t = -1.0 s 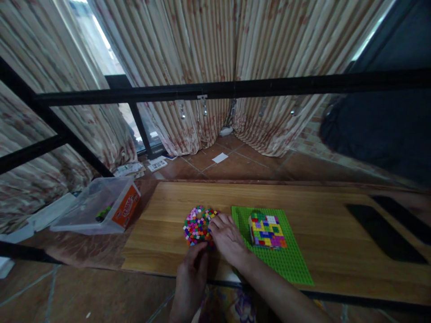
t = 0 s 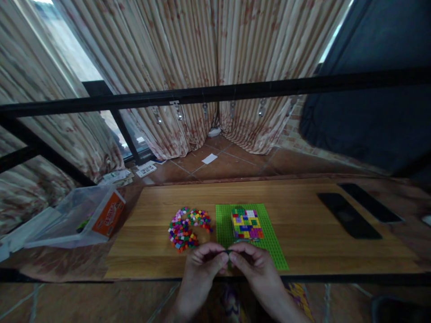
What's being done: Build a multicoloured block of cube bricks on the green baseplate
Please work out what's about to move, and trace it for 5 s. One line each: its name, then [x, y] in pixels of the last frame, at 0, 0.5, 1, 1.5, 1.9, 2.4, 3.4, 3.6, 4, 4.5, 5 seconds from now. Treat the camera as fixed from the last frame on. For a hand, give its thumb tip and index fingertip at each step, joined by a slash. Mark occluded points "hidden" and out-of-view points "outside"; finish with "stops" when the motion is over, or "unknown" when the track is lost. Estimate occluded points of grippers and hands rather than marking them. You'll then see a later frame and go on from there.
green cube brick: [228, 253] [243, 234] [235, 218] [234, 217] [234, 217] hidden hidden hidden hidden hidden hidden
purple cube brick: hidden [226, 240] hidden hidden hidden hidden hidden hidden hidden hidden [245, 250]
left hand: [229, 255]/[226, 255] [227, 240]/[227, 235] [231, 233]/[231, 219] [234, 236]/[234, 219] [234, 236]/[235, 219] [233, 238]/[233, 217] [235, 240]/[235, 218] [235, 241]/[234, 219] [235, 242]/[234, 218] [232, 237]/[228, 222] [247, 247]/[240, 231]
right hand: [229, 254]/[228, 256] [245, 234]/[241, 230] [239, 218]/[235, 224] [239, 221]/[233, 222] [239, 221]/[232, 224] [252, 209]/[250, 207] [237, 223]/[245, 209] [239, 213]/[240, 210] [236, 212]/[239, 213] [247, 214]/[247, 209] [245, 254]/[237, 247]

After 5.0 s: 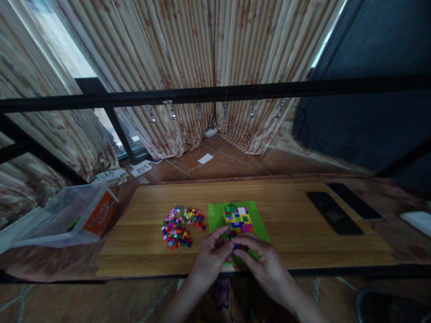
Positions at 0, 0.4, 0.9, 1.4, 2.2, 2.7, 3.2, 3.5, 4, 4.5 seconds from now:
purple cube brick: [236, 246] [245, 223] [243, 214] [230, 219] [230, 218] hidden hidden hidden hidden hidden
left hand: [237, 243]/[232, 228] [224, 226]/[221, 215] [227, 206]/[231, 204] [229, 207]/[234, 209] [230, 218]/[229, 209] [227, 216]/[225, 208] [230, 216]/[227, 209] [221, 226]/[220, 215] [141, 221]/[135, 216] [155, 210]/[156, 205]
right hand: [235, 249]/[228, 243] [246, 227]/[242, 221] [244, 216]/[240, 211] [236, 220]/[227, 221] [235, 220]/[226, 224] [240, 218]/[232, 218] [249, 225]/[249, 216] [254, 227]/[255, 217] [212, 237]/[204, 236] [207, 230]/[202, 232]

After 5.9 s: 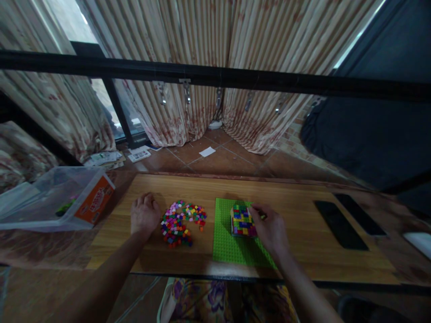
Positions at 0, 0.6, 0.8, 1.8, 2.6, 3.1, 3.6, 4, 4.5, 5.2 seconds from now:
orange cube brick: [201, 229] [201, 229] [201, 229] hidden [249, 212] hidden hidden hidden hidden hidden
right hand: [252, 208]/[250, 207] [242, 208]/[242, 207] [241, 208]/[242, 207] [202, 229]/[202, 230] [252, 214]/[247, 211] [248, 211]/[245, 212] [248, 213]/[246, 215] [247, 210]/[246, 211] [246, 211]/[247, 212] [204, 242]/[197, 244]

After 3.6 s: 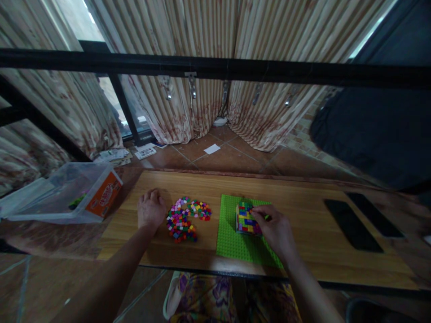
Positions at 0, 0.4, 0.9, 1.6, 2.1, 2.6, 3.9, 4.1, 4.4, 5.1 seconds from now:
small cube brick: hidden hidden hidden hidden [207, 220] [207, 220] [246, 206] [247, 207] hidden hidden
right hand: [253, 211]/[252, 212] [253, 207]/[252, 208] [251, 208]/[253, 209] [209, 238]/[202, 239] [208, 223]/[208, 218] [210, 224]/[205, 226] [250, 212]/[244, 203] [250, 212]/[244, 203] [250, 212]/[246, 202] [250, 216]/[247, 216]

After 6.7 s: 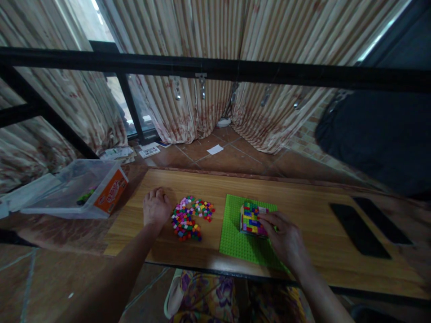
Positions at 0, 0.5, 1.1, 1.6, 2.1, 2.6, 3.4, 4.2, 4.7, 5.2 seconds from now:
red cube brick: [209, 219] [209, 219] [209, 219] [209, 219] [209, 219] [225, 228] [254, 212] [255, 210] hidden hidden
right hand: [262, 219]/[257, 218] [253, 211]/[253, 211] [249, 211]/[252, 204] [268, 206]/[268, 203] [212, 222]/[210, 222] [229, 228]/[224, 229] [257, 213]/[253, 212] [259, 219]/[251, 215] [266, 217]/[260, 211] [219, 220]/[211, 217]

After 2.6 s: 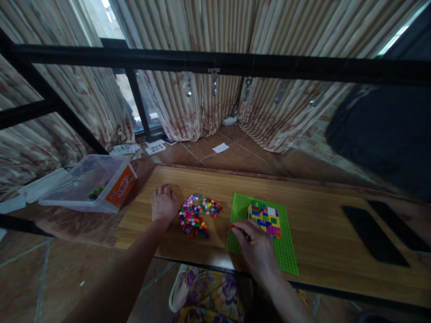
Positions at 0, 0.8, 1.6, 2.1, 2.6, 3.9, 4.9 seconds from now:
red cube brick: [233, 227] [262, 211] [263, 210] hidden hidden hidden hidden
red cube brick: [220, 208] [220, 208] [220, 208] [220, 208] [220, 208] [271, 218] [263, 210]
right hand: [237, 227]/[231, 227] [266, 213]/[261, 212] [267, 218]/[259, 215] [275, 217]/[268, 211] [227, 218]/[219, 215] [272, 222]/[269, 218] [268, 213]/[267, 211]

